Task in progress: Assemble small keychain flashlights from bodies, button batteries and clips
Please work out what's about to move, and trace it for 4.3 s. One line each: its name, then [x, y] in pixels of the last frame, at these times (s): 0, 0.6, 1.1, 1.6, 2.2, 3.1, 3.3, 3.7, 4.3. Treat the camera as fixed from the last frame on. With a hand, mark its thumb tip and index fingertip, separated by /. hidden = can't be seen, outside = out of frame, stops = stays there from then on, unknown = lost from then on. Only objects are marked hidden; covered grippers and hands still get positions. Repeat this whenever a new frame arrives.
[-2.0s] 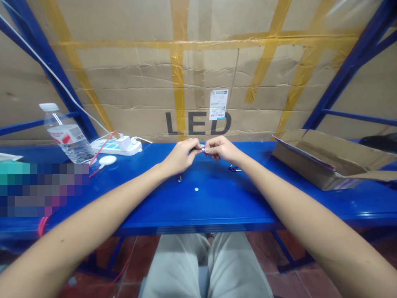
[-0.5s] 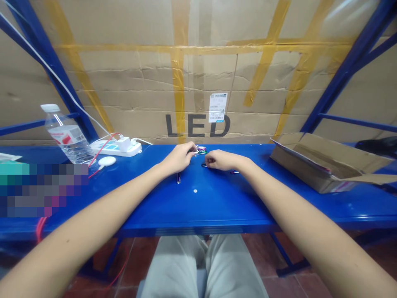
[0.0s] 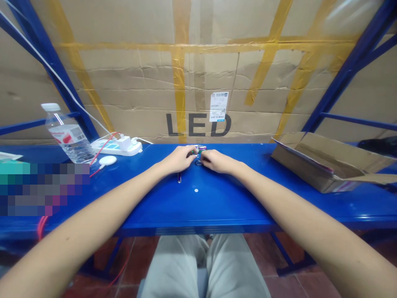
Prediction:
left hand: [194, 156]/[198, 155] [193, 159]/[198, 161] [191, 159]/[191, 160] [191, 160]/[190, 164] [189, 161]/[192, 163] [189, 154]/[189, 155] [189, 155]/[189, 156] [190, 157]/[192, 158] [192, 157]/[196, 157]

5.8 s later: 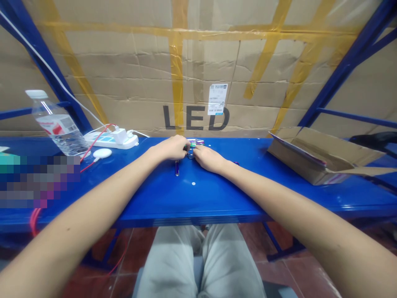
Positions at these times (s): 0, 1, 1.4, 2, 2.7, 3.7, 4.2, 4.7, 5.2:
black keychain flashlight: [190, 151] [194, 147] [195, 147] [195, 146] [196, 144] [198, 144] [198, 143] [200, 144] [201, 144]
left hand: [183, 154]/[186, 155] [197, 151]/[198, 135] [169, 117]/[189, 124] [171, 120]/[190, 129] [168, 118]/[188, 130] [168, 116]/[190, 127] [168, 116]/[191, 128] stops
right hand: [196, 155]/[194, 158] [195, 148]/[196, 153] [195, 148]/[197, 153] [196, 146]/[197, 153] [194, 145]/[195, 152] [196, 144]/[197, 150] stops

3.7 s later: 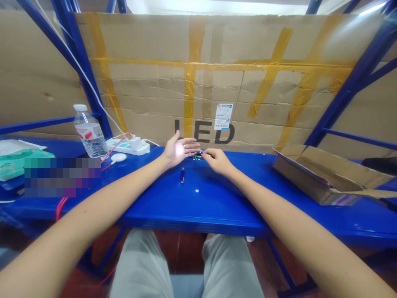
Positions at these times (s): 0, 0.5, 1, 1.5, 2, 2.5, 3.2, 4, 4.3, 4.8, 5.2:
black keychain flashlight: [204, 154] [204, 154] [201, 155] [199, 155] [200, 155] [198, 154] [197, 156] [197, 139] [198, 141] [200, 149] [200, 149]
left hand: [180, 128]/[198, 138] [180, 128]/[199, 139] [181, 128]/[199, 140] [182, 128]/[200, 141] [183, 129]/[200, 141] [183, 129]/[201, 141] [197, 158]/[196, 157] [194, 145]/[194, 145] [194, 147]/[195, 146] [198, 149]/[202, 149] [197, 151]/[201, 151]
right hand: [203, 154]/[204, 160] [203, 154]/[204, 160] [203, 154]/[203, 160] [203, 155]/[205, 160] [204, 154]/[205, 159] [204, 154]/[206, 159] [209, 163]/[205, 155] [210, 147]/[208, 149] [208, 148]/[207, 149] [210, 151]/[205, 152] [209, 152]/[204, 153]

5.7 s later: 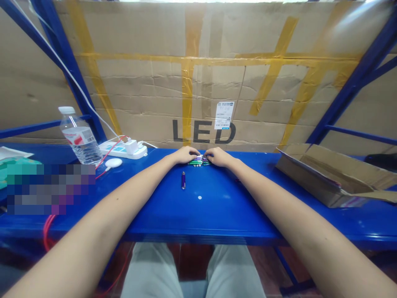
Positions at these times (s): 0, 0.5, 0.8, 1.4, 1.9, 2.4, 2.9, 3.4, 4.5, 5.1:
purple flashlight body: [184, 180] [184, 180] [184, 180] [184, 180] [180, 185] [205, 154] [214, 147] [213, 147] [212, 153] [211, 156]
left hand: [196, 157]/[201, 155] [197, 158]/[201, 158] [196, 157]/[200, 157] [188, 174]/[181, 172] [187, 188]/[186, 181] [202, 152]/[204, 154] [195, 163]/[197, 168] [193, 168]/[199, 174] [189, 170]/[193, 173] [193, 176]/[194, 176]
right hand: [210, 157]/[203, 157] [208, 159]/[203, 159] [209, 157]/[202, 158] [223, 156]/[220, 160] [219, 155]/[217, 159] [210, 157]/[206, 151] [212, 144]/[212, 144] [211, 151]/[213, 150] [210, 156]/[208, 154] [212, 162]/[210, 158]

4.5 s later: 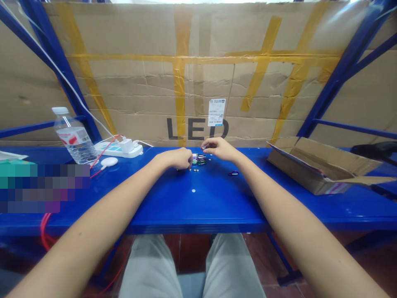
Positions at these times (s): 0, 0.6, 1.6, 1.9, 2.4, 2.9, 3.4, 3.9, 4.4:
purple flashlight body: [205, 149] [204, 152] [204, 151] [205, 149] [204, 147] [203, 144] [204, 142] [205, 138] [204, 142]
left hand: [184, 166]/[187, 169] [187, 171]/[189, 172] [201, 153]/[203, 153] [201, 153]/[203, 152] [201, 152]/[201, 152] [200, 151]/[200, 149] [201, 153]/[198, 148] stops
right hand: [203, 152]/[201, 150] [205, 157]/[203, 154] [204, 157]/[203, 154] [206, 152]/[202, 153] [208, 150]/[202, 146] [204, 148]/[201, 141] [203, 145]/[200, 136] stops

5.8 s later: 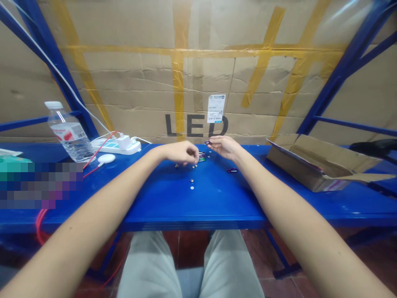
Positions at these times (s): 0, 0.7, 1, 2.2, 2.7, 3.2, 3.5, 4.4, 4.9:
purple flashlight body: [208, 144] [209, 150] [207, 159] [207, 160] [208, 160] [206, 163] [205, 167] [204, 162] [206, 165]
button battery: [192, 180] [194, 173] [201, 153] [205, 157] hidden hidden hidden hidden hidden
button battery: [193, 167] [193, 167] [193, 167] [193, 167] [193, 167] [194, 166] [193, 165] [197, 154] [205, 161]
left hand: [195, 162]/[197, 164] [191, 175]/[195, 175] [200, 157]/[203, 156] [205, 156]/[209, 160] [204, 161]/[207, 162] [194, 167]/[194, 167] [191, 168]/[191, 168] [194, 154]/[196, 153] [202, 163]/[205, 163]
right hand: [208, 141]/[210, 138] [208, 152]/[208, 148] [209, 163]/[208, 160] [208, 164]/[206, 161] [207, 165]/[205, 161] [208, 165]/[207, 159] [205, 173]/[202, 167] [204, 168]/[204, 162] [205, 171]/[202, 165]

